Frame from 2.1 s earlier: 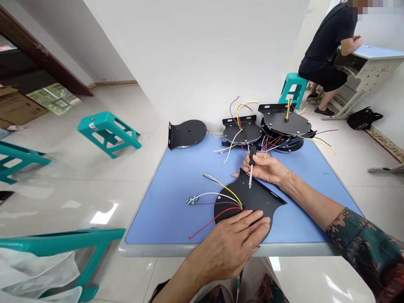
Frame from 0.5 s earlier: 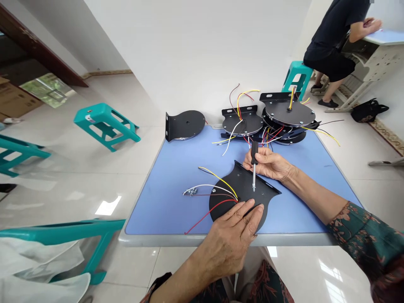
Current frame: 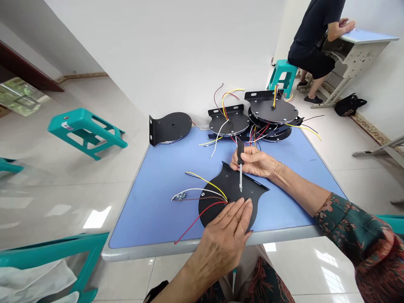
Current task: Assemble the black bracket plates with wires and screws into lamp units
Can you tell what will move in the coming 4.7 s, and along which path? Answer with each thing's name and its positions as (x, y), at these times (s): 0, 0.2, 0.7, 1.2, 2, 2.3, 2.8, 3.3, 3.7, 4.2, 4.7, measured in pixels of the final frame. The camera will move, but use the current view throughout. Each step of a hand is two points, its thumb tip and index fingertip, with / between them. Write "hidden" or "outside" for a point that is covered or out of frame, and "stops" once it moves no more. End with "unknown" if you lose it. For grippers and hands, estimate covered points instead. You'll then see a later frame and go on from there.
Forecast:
black-handled screwdriver: (241, 163) (240, 163) (241, 165) (242, 165) (256, 161) (254, 162) (251, 167) (251, 170) stops
black bracket plate with wires: (232, 198) (232, 197) (232, 199) (230, 198) (225, 191) (224, 191) (229, 187) (229, 188) stops
small silver screw: (241, 190) (241, 190) (239, 191) (236, 191) (262, 180) (258, 183) (257, 189) (260, 195) stops
left hand: (250, 229)/(252, 205) (248, 229)/(254, 204) (254, 228)/(256, 206) (244, 229)/(255, 210) (224, 223)/(244, 211) (217, 223)/(242, 211) (224, 221)/(247, 207) (230, 221)/(248, 206) (233, 221)/(248, 202) (239, 222)/(250, 203) (236, 221)/(249, 205)
right hand: (242, 156)/(242, 162) (242, 156)/(243, 163) (241, 158)/(241, 164) (244, 158)/(245, 163) (251, 151)/(251, 156) (249, 154)/(254, 159) (246, 158)/(247, 165) (246, 163)/(252, 164) stops

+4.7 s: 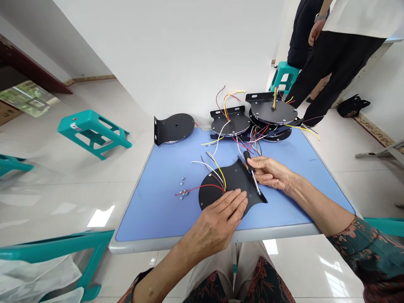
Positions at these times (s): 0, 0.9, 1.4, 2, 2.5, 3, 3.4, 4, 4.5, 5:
black-handled screwdriver: (251, 170) (253, 170) (270, 169) (264, 174) (262, 178) (249, 186) (253, 182) (258, 177) (256, 184) (258, 182)
small silver screw: (259, 194) (258, 193) (255, 194) (250, 195) (250, 195) hidden hidden hidden hidden hidden
left hand: (236, 218)/(249, 202) (235, 219)/(250, 201) (237, 220)/(251, 200) (237, 219)/(251, 200) (238, 219)/(250, 200) (239, 220)/(252, 198) (244, 221)/(252, 199) (253, 188)/(250, 192) (256, 190)/(255, 192) (253, 191)/(254, 196)
right hand: (245, 162)/(254, 165) (246, 161)/(253, 167) (268, 166)/(267, 171) (258, 173)/(260, 178) (255, 181)/(257, 183) (245, 191)/(250, 196) (242, 187)/(257, 194) (247, 186)/(257, 189) (258, 174)/(245, 173) (260, 173)/(255, 174)

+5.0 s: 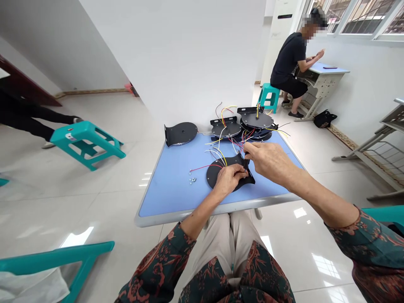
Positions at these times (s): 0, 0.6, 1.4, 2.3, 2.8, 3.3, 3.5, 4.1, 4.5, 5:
black-handled screwdriver: (246, 161) (246, 162) (247, 160) (249, 161) (251, 160) (284, 156) (273, 170) (263, 164) (279, 161) (275, 154)
black bracket plate with wires: (229, 172) (229, 172) (229, 173) (228, 172) (229, 171) (230, 179) (230, 179) (234, 171) (237, 168) (237, 168)
left hand: (245, 174)/(245, 177) (245, 174)/(247, 176) (245, 175)/(247, 177) (245, 174)/(250, 175) (245, 173)/(250, 175) (225, 161)/(231, 158) (198, 174)/(203, 170) (220, 191)/(221, 178) (181, 171)/(184, 166) (186, 169)/(194, 169)
right hand: (247, 154)/(244, 156) (245, 154)/(250, 156) (250, 157)/(243, 155) (248, 156)/(253, 157) (248, 157)/(250, 157) (291, 139)/(290, 147) (265, 166)/(265, 170) (257, 163)/(255, 163) (262, 147)/(267, 148) (272, 148)/(273, 140)

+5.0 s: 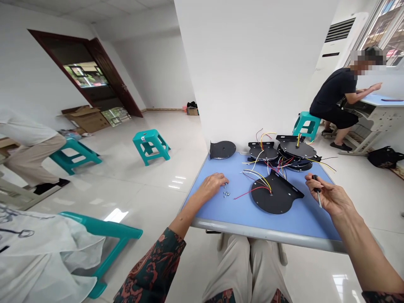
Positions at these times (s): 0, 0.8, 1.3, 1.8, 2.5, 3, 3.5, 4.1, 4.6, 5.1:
black-handled screwdriver: (317, 189) (317, 198) (312, 210) (302, 214) (305, 192) (300, 197) (296, 198) (291, 195) stops
small silver screw: hidden (264, 210) (285, 230) (280, 228) (285, 216) (288, 210) hidden hidden hidden hidden
left hand: (222, 182)/(228, 184) (261, 203)/(261, 204) (277, 228)/(278, 217) (272, 226)/(274, 215) (281, 206)/(289, 200) (277, 207)/(287, 205) (278, 208)/(284, 207) (282, 209)/(284, 212) stops
right hand: (314, 181)/(316, 172) (332, 185)/(324, 185) (327, 203)/(319, 200) (310, 212)/(302, 207) (303, 191)/(300, 191) (300, 194)/(296, 193) (293, 197)/(294, 199) (291, 194)/(286, 192) (295, 192)/(288, 192) (296, 193)/(290, 192)

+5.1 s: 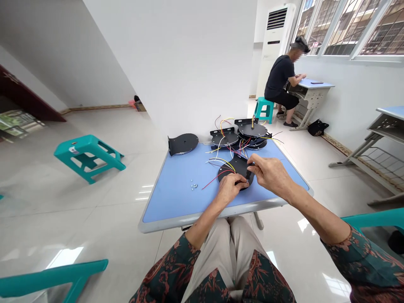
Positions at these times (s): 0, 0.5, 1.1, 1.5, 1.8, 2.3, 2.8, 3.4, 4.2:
black-handled screwdriver: (249, 169) (248, 171) (249, 174) (248, 172) (246, 170) (245, 167) (247, 168) (257, 161) (247, 137)
left hand: (246, 184)/(248, 185) (247, 184)/(248, 185) (249, 185)/(249, 184) (249, 184)/(248, 185) (248, 184)/(249, 184) (247, 183)/(250, 183) (250, 183)/(251, 182) (191, 179)/(194, 178) (226, 145)/(223, 148)
right hand: (250, 167)/(247, 167) (248, 167)/(248, 170) (244, 167)/(250, 172) (247, 168)/(247, 171) (245, 167)/(243, 169) (241, 168)/(241, 165) (242, 166)/(251, 170) (262, 151)/(266, 157) (255, 128)/(253, 134)

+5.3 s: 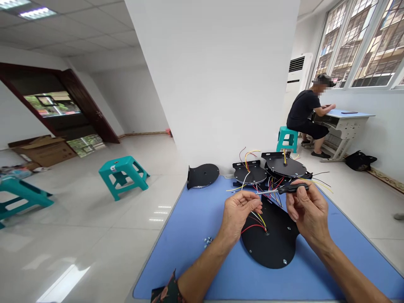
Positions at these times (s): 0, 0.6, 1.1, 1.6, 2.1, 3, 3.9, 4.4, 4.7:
black-handled screwdriver: (282, 189) (289, 196) (289, 195) (295, 192) (289, 194) (283, 199) (275, 193) (273, 193) (272, 189)
small silver screw: (259, 195) (267, 209) (269, 209) (270, 201) (264, 206) (260, 202) hidden hidden hidden
left hand: (263, 199)/(257, 199) (267, 206)/(265, 207) (265, 209)/(267, 211) (263, 208)/(260, 196) (261, 207)/(260, 195) (255, 203)/(257, 194) (262, 210)/(269, 200) (259, 207)/(267, 199) (260, 201)/(265, 193)
right hand: (299, 186)/(294, 186) (304, 183)/(297, 190) (306, 182)/(298, 188) (299, 186)/(300, 184) (295, 192)/(294, 189) (285, 200)/(284, 196) (271, 193)/(273, 193) (269, 194)/(271, 195) (263, 193)/(270, 194)

